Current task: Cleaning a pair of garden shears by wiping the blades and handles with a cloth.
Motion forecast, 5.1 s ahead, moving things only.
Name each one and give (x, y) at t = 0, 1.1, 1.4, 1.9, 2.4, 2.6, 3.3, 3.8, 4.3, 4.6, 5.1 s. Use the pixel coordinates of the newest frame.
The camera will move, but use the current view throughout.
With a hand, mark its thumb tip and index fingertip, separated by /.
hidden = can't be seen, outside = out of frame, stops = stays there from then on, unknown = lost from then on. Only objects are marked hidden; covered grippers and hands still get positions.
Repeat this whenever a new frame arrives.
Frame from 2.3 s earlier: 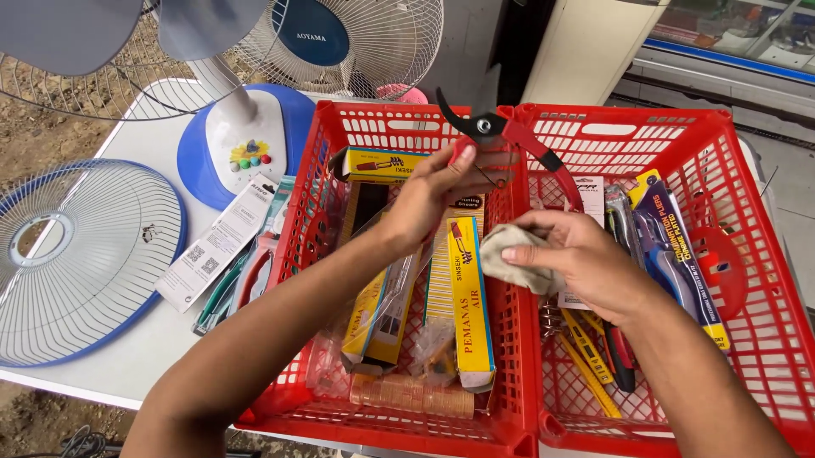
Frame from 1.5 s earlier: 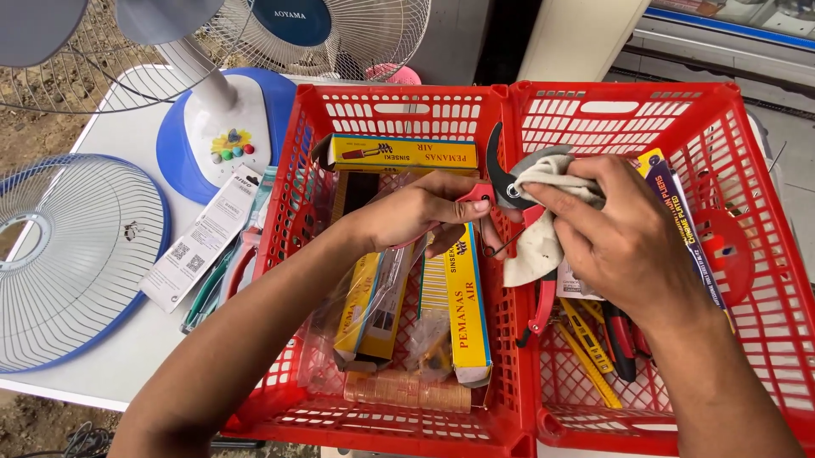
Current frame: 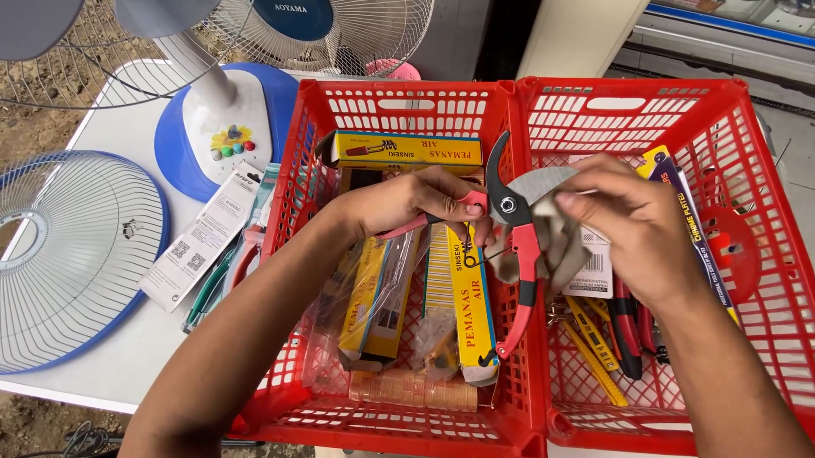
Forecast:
red-handled garden shears: (509, 216) (498, 214) (497, 218) (489, 215) (494, 230) (492, 227) (492, 222) (517, 190) (520, 193) (518, 204) (519, 216)
off-white cloth: (553, 242) (535, 210) (551, 202) (518, 219) (536, 238) (536, 230) (520, 241) (567, 244) (562, 238) (559, 238) (551, 233)
left hand: (481, 213)/(479, 243) (487, 218)/(470, 250) (482, 222)/(465, 252) (483, 232)/(464, 246) (465, 230)/(459, 261) (464, 217)/(444, 239) (469, 217)/(451, 236) (490, 188)/(481, 214) (537, 278)/(480, 158) (526, 279)/(481, 193) (511, 286)/(482, 197)
right hand: (565, 203)/(553, 199) (536, 221)/(515, 197) (559, 208)/(545, 184) (535, 242)/(508, 215) (544, 244)/(518, 231) (566, 238)/(533, 225) (531, 250)/(503, 231) (542, 230)/(558, 178) (533, 223)/(555, 177) (528, 235)/(547, 186) (550, 223)/(525, 185)

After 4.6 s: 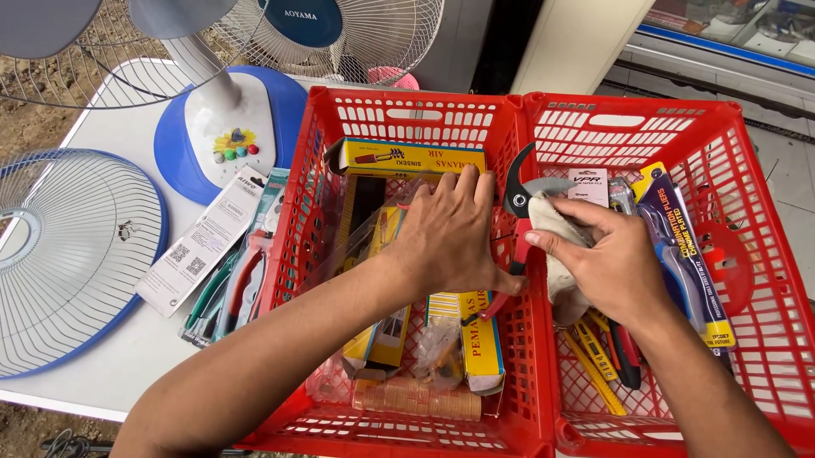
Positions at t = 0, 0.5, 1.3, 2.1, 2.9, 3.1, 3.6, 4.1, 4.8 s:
red-handled garden shears: (521, 214) (521, 225) (526, 238) (515, 224) (514, 238) (509, 232) (504, 223) (500, 234) (515, 220)
off-white cloth: (560, 248) (553, 243) (557, 188) (558, 235) (525, 222) (527, 214) (522, 209) (519, 211) (562, 221)
left hand: (528, 288)/(484, 202) (512, 294)/(486, 206) (523, 282)/(488, 212) (514, 271)/(476, 201) (528, 266)/(482, 199) (548, 262)/(481, 196) (502, 226)/(485, 206) (532, 260)/(478, 205) (524, 271)/(477, 202)
right hand: (531, 244)/(549, 197) (553, 233)/(529, 195) (572, 221)/(555, 178) (579, 238)/(548, 220) (536, 237)/(517, 211) (548, 226)/(520, 203) (529, 232)/(524, 200) (525, 235)/(521, 206) (578, 220)/(563, 216)

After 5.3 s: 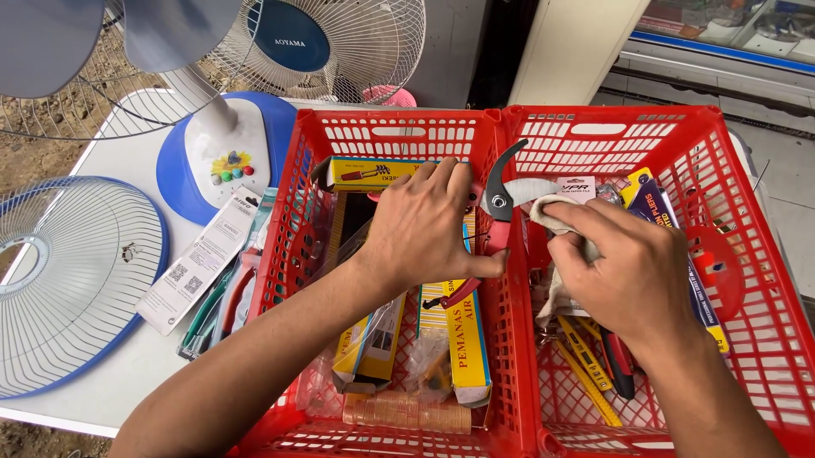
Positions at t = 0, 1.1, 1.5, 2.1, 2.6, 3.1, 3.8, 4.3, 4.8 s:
red-handled garden shears: (498, 216) (474, 220) (487, 234) (483, 227) (480, 236) (493, 243) (460, 201) (456, 199) (468, 211)
off-white cloth: (553, 229) (512, 234) (538, 228) (517, 226) (517, 238) (551, 224) (503, 220) (501, 213) (527, 195)
left hand: (516, 260)/(459, 198) (455, 193)/(485, 274) (466, 197)/(492, 274) (462, 176)/(488, 278) (467, 212)/(486, 281) (474, 211)/(484, 279) (421, 168)/(454, 245) (415, 163)/(449, 238) (433, 181)/(454, 249)
right hand: (571, 222)/(550, 207) (524, 253)/(506, 230) (559, 236)/(535, 227) (530, 239)/(514, 220) (533, 249)/(508, 239) (565, 220)/(540, 204) (523, 255)/(499, 229) (525, 247)/(490, 212) (551, 224)/(518, 193)

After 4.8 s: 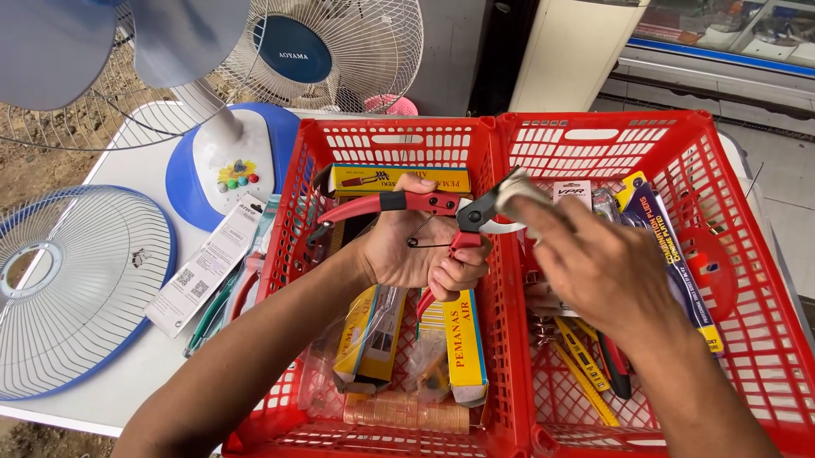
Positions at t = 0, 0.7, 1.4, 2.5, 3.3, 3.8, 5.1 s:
red-handled garden shears: (462, 215) (432, 181) (449, 197) (463, 207) (500, 237) (492, 218) (457, 229)
off-white cloth: (521, 198) (529, 213) (498, 214) (506, 214) (564, 257) (555, 260) (481, 309)
left hand: (428, 186)/(450, 252) (381, 157)/(429, 221) (417, 170)/(452, 229) (449, 177)/(485, 225) (526, 285)/(498, 223) (523, 258)/(484, 218) (496, 195)/(504, 223)
right hand: (545, 227)/(512, 197) (538, 221)/(529, 169) (525, 242)/(494, 202) (536, 243)/(509, 196) (494, 343)/(491, 315) (483, 304)/(511, 310) (474, 264)/(467, 242)

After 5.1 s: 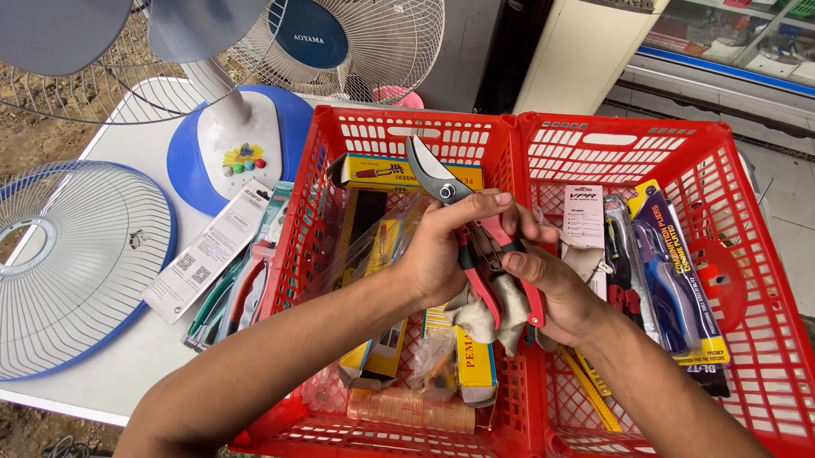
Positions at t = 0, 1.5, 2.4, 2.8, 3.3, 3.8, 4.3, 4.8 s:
red-handled garden shears: (476, 228) (422, 191) (436, 189) (451, 178) (476, 209) (495, 207) (516, 219) (503, 243)
off-white cloth: (494, 309) (496, 280) (499, 273) (508, 276) (563, 220) (559, 214) (566, 224) (531, 237)
left hand: (523, 195)/(527, 225) (419, 147)/(436, 182) (451, 174)/(462, 189) (478, 186)/(498, 192) (495, 255)/(488, 245) (528, 230)/(483, 203) (527, 247)/(505, 206) (509, 258)/(496, 221)
right hand: (490, 264)/(481, 241) (455, 291)/(483, 250) (458, 288)/(486, 239) (464, 291)/(495, 252) (589, 196)/(613, 190) (572, 202)/(590, 174) (557, 189)/(567, 170) (529, 242)/(527, 216)

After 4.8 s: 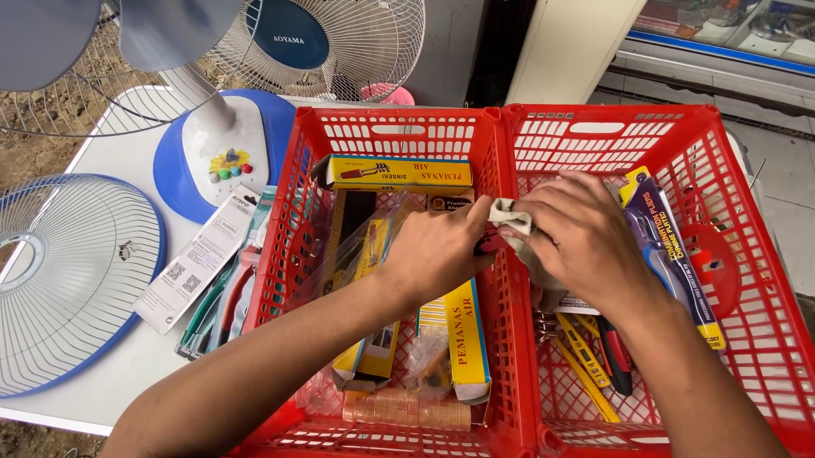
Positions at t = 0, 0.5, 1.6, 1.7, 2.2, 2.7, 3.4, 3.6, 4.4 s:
red-handled garden shears: (490, 237) (487, 219) (489, 205) (486, 198) (485, 170) (498, 215) (453, 163) (452, 159) (489, 170)
off-white cloth: (520, 229) (551, 230) (565, 252) (563, 252) (540, 235) (551, 227) (602, 238) (587, 278) (587, 278)
left hand: (497, 251)/(483, 214) (477, 235)/(469, 203) (472, 170)/(489, 168) (428, 171)/(470, 133) (485, 187)/(482, 142) (494, 218)/(504, 196) (453, 171)/(452, 135) (453, 165)/(448, 132) (448, 141)/(453, 140)
right hand: (517, 234)/(513, 207) (554, 237)/(559, 233) (542, 223)/(549, 184) (545, 225)/(551, 186) (516, 219)/(521, 227) (566, 204)/(579, 198) (652, 174)/(623, 185) (653, 167)/(637, 175) (551, 201)/(549, 199)

